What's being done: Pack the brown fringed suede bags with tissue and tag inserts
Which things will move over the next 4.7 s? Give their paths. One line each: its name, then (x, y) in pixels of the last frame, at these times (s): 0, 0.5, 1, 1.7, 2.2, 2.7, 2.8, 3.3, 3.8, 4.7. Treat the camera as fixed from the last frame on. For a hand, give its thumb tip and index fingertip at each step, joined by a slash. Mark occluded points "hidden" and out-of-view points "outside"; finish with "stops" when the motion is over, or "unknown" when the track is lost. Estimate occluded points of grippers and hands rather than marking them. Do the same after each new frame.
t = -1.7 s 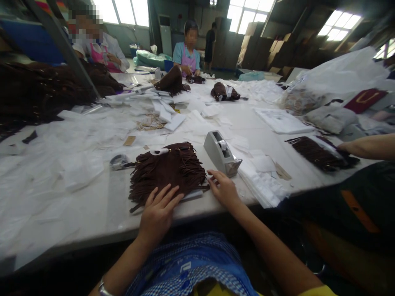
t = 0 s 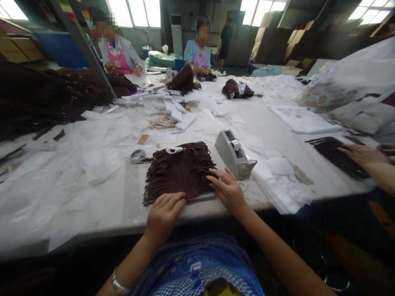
white foam insert pad: (195, 198) (191, 199) (186, 193) (182, 213) (115, 193) (115, 188) stops
left hand: (181, 203)/(186, 201) (187, 200)/(191, 192) (176, 205)/(177, 196) (156, 223)/(169, 211) (102, 216)/(99, 201) (166, 184)/(152, 179) (169, 182)/(156, 176) (157, 191)/(151, 184) (149, 194)/(148, 186) (147, 196)/(147, 191)
right hand: (212, 184)/(205, 178) (205, 190)/(199, 182) (194, 175)/(194, 170) (195, 168)/(193, 166) (197, 173)/(192, 168) (198, 178)/(193, 175) (199, 176)/(194, 174) (203, 179)/(198, 175) (209, 182)/(204, 171) (208, 186)/(206, 179)

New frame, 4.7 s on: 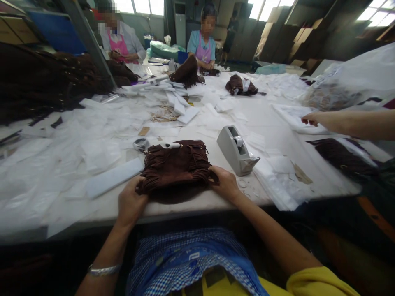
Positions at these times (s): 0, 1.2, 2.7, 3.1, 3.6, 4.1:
white foam insert pad: (115, 177) (115, 177) (112, 175) (179, 201) (187, 194) (180, 201)
left hand: (148, 187)/(148, 182) (175, 212)/(185, 196) (106, 184)/(110, 174) (149, 223)/(160, 207) (178, 204)/(186, 194) (171, 206)/(177, 198)
right hand: (209, 180)/(207, 173) (206, 190)/(201, 174) (191, 195)/(183, 190) (188, 181)/(185, 178) (185, 181)/(183, 179) (195, 190)/(183, 188)

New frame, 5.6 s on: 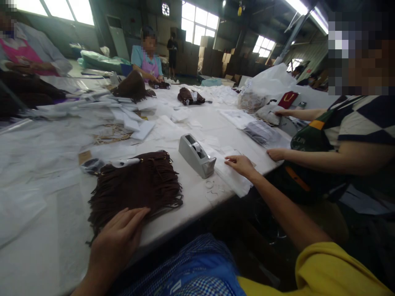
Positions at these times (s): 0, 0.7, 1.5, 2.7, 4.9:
white tissue paper strip: (236, 169) (215, 150) (143, 209) (134, 186) (127, 185)
left hand: (140, 221)/(149, 209) (141, 211)/(147, 195) (136, 206)/(143, 208) (132, 209)/(139, 208) (134, 218)/(145, 202)
right hand: (226, 162)/(225, 160) (213, 137)/(215, 132) (134, 229)/(140, 235) (126, 155)/(128, 157) unknown

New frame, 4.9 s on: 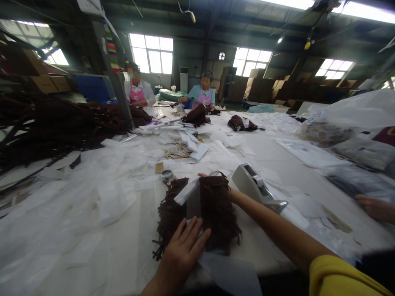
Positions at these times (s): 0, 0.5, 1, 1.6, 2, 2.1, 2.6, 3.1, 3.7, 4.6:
brown fringed suede bag: (197, 214) (196, 212) (195, 198) (198, 204) (198, 206) (198, 206) (198, 211) (199, 209) (201, 209) (203, 213)
white tissue paper strip: (194, 206) (193, 203) (203, 196) (206, 209) (205, 208) (206, 209) (203, 206) (205, 193) (203, 216) (206, 223)
left hand: (197, 243)/(209, 231) (197, 241)/(212, 230) (201, 214)/(206, 195) (200, 229)/(209, 213) (204, 236)/(211, 219) (205, 237)/(211, 221) (183, 196)/(179, 183) (197, 208)/(204, 200) (193, 203)/(196, 193) (205, 254)/(212, 239)

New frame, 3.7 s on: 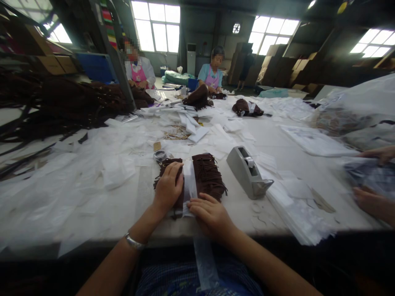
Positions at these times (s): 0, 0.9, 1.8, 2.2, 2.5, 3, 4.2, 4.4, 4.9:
brown fringed suede bag: (190, 181) (192, 184) (190, 185) (191, 186) (188, 186) (185, 187) (190, 187) (187, 187) (186, 186)
white tissue paper strip: (189, 185) (192, 192) (193, 194) (193, 196) (196, 197) (191, 189) (191, 181) stops
left hand: (182, 175)/(186, 167) (189, 214)/(196, 204) (188, 215)/(198, 200) (190, 217)/(198, 203) (187, 221)/(195, 211) (190, 208)/(190, 196) (192, 199)/(199, 183) stops
right hand: (196, 213)/(188, 212) (207, 253)/(199, 248) (209, 288)/(199, 283) (213, 290)/(202, 287) (207, 200)/(193, 201) (187, 173)/(188, 174) (250, 162)/(250, 157) (271, 174)/(267, 177) (274, 175)/(271, 176)

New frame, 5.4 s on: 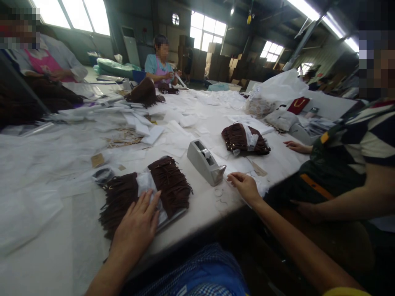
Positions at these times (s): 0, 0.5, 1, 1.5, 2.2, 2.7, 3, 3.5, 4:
brown fringed suede bag: (146, 197) (147, 199) (147, 200) (146, 200) (148, 198) (151, 211) (150, 212) (154, 209) (155, 210)
white tissue paper strip: (148, 189) (148, 189) (146, 190) (147, 191) (146, 194) (143, 199) (144, 197) stops
piece of clear tape: (226, 178) (166, 178) (138, 177) hidden hidden hidden hidden hidden hidden
left hand: (156, 211)/(159, 192) (155, 210)/(159, 192) (152, 213)/(159, 191) (154, 211)/(158, 192) (134, 223)/(138, 210) (117, 232)/(130, 220) (68, 245)/(87, 245) (91, 229)/(98, 226) (90, 216)/(90, 220)
right hand: (228, 175)/(227, 176) (169, 182)/(170, 183) (140, 181)/(137, 176) (136, 171)/(130, 163) (158, 224)/(145, 211) (148, 237)/(138, 226) (150, 235)/(138, 226) (150, 233)/(139, 225) (151, 231)/(140, 224)

